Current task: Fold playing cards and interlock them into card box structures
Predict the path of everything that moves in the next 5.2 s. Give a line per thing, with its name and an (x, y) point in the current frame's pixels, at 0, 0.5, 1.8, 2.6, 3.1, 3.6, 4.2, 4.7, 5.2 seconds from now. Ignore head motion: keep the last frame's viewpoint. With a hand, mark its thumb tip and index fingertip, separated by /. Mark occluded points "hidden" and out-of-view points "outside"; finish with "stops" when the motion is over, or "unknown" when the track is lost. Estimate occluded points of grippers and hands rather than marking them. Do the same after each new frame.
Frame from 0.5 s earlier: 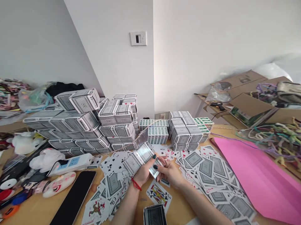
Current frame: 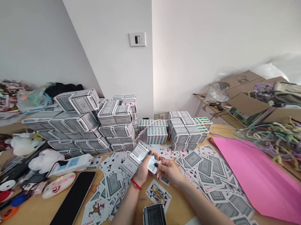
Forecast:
interlocked folded card structure: (140, 159) (139, 159) (138, 159) (139, 159) (140, 159) (142, 162) (151, 152) (152, 150) (154, 149)
right hand: (157, 164)/(158, 170) (156, 165)/(158, 170) (156, 165)/(159, 170) (160, 166)/(159, 169) (158, 166)/(158, 169) (157, 163)/(155, 162) (164, 158)/(168, 164) (165, 156)/(167, 166) (166, 156)/(169, 159)

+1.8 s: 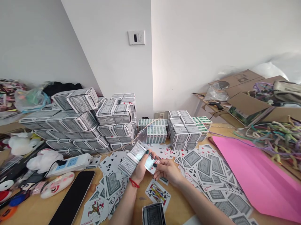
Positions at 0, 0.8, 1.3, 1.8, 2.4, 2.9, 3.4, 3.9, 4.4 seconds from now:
interlocked folded card structure: (137, 159) (138, 158) (140, 159) (141, 161) (150, 151) (151, 150) (153, 149) (154, 156) (153, 157)
right hand: (155, 165)/(158, 169) (159, 165)/(158, 169) (158, 165)/(157, 168) (156, 163)/(155, 161) (163, 157)/(167, 164) (164, 155)/(166, 166) (166, 155)/(168, 158) (169, 151)/(167, 156) (162, 155)/(162, 155)

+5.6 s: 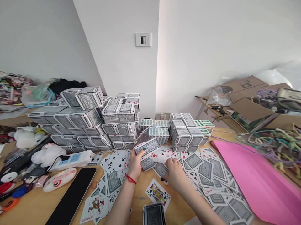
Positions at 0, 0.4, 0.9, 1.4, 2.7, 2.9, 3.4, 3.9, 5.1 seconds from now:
interlocked folded card structure: (148, 152) (149, 156) (149, 156) (148, 155) (151, 163) (151, 165) (152, 167) (156, 167) (159, 170)
red diamonds playing card: (161, 170) (162, 170) (158, 157) (161, 158) (160, 162) (160, 163) (160, 164) (163, 158) (157, 159)
left hand: (144, 150)/(142, 144) (144, 150)/(141, 148) (143, 149)/(142, 146) (141, 149)/(140, 146) (145, 154)/(146, 151) (146, 156)/(149, 150) (148, 156)/(151, 153) (146, 152)/(150, 152) (151, 160)/(154, 157)
right hand: (167, 177)/(167, 166) (166, 172)/(167, 171) (164, 163)/(167, 162) (164, 159)/(163, 158) (164, 159)/(160, 160) (164, 160)/(160, 161) (163, 159)/(165, 166) (166, 157)/(169, 162) (165, 158)/(171, 164)

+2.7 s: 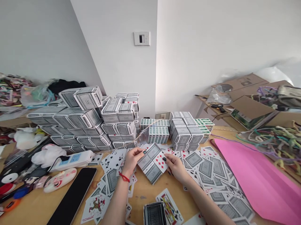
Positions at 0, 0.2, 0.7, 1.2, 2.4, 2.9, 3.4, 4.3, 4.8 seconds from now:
interlocked folded card structure: (151, 162) (151, 164) (152, 166) (156, 166) (159, 169) (160, 170) (158, 169) (160, 177) (161, 178)
left hand: (145, 153)/(146, 151) (146, 155)/(149, 150) (148, 155)/(151, 152) (146, 151)/(150, 151) (151, 159)/(154, 156) (151, 159)/(154, 156) (152, 158)/(151, 157) (156, 160)/(153, 162) (156, 161)/(153, 162)
right hand: (164, 158)/(160, 159) (164, 159)/(160, 160) (163, 158)/(165, 164) (166, 155)/(170, 161) (165, 157)/(171, 163) (165, 157)/(170, 164) (165, 157)/(170, 164) (162, 161)/(166, 170) (162, 159)/(167, 172)

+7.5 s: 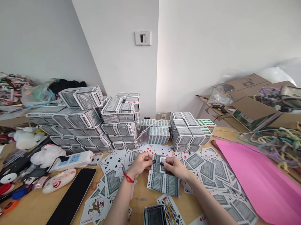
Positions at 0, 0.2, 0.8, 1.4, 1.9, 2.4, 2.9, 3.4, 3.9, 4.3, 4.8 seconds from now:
interlocked folded card structure: (162, 178) (162, 177) (157, 177) (159, 156) (158, 153) (153, 150) (149, 143) (156, 147) (157, 149) (154, 147) (153, 149)
black-suit number card: hidden hidden hidden hidden hidden (167, 155) (159, 170) (163, 165) (163, 165) (163, 165) (164, 160)
left hand: (157, 162)/(154, 162) (157, 162)/(154, 162) (153, 160)/(154, 152) (149, 155)/(149, 149) (147, 153)/(147, 148) (144, 153)/(142, 150) (143, 150)/(141, 149) (151, 156)/(150, 146) (149, 156)/(148, 147) (150, 158)/(149, 151) (148, 154)/(149, 149)
right hand: (161, 163)/(169, 170) (160, 166)/(169, 169) (170, 154)/(165, 157) (165, 163)/(160, 155) (168, 160)/(166, 164) (173, 153)/(172, 155) (162, 163)/(161, 164) (167, 156)/(165, 157) (166, 159)/(165, 160) (166, 157)/(167, 159) (166, 162)/(166, 153)

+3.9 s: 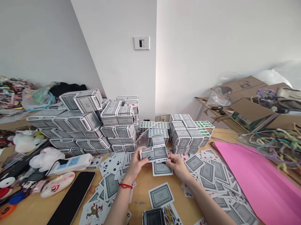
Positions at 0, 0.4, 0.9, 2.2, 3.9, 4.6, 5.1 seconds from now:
interlocked folded card structure: (156, 151) (153, 150) (152, 151) (148, 146) (152, 148) (153, 149) (155, 149)
black-suit number card: (162, 168) (163, 167) (163, 162) (163, 159) (161, 164) stops
left hand: (149, 158)/(147, 150) (149, 160)/(148, 153) (147, 157)/(148, 151) (148, 153)/(149, 149) (150, 155)/(152, 152) stops
right hand: (165, 162)/(165, 162) (165, 159)/(166, 162) (166, 164)/(166, 156) (167, 161)/(167, 160) (163, 165)/(163, 163) (164, 160)/(166, 168) (163, 161)/(165, 169)

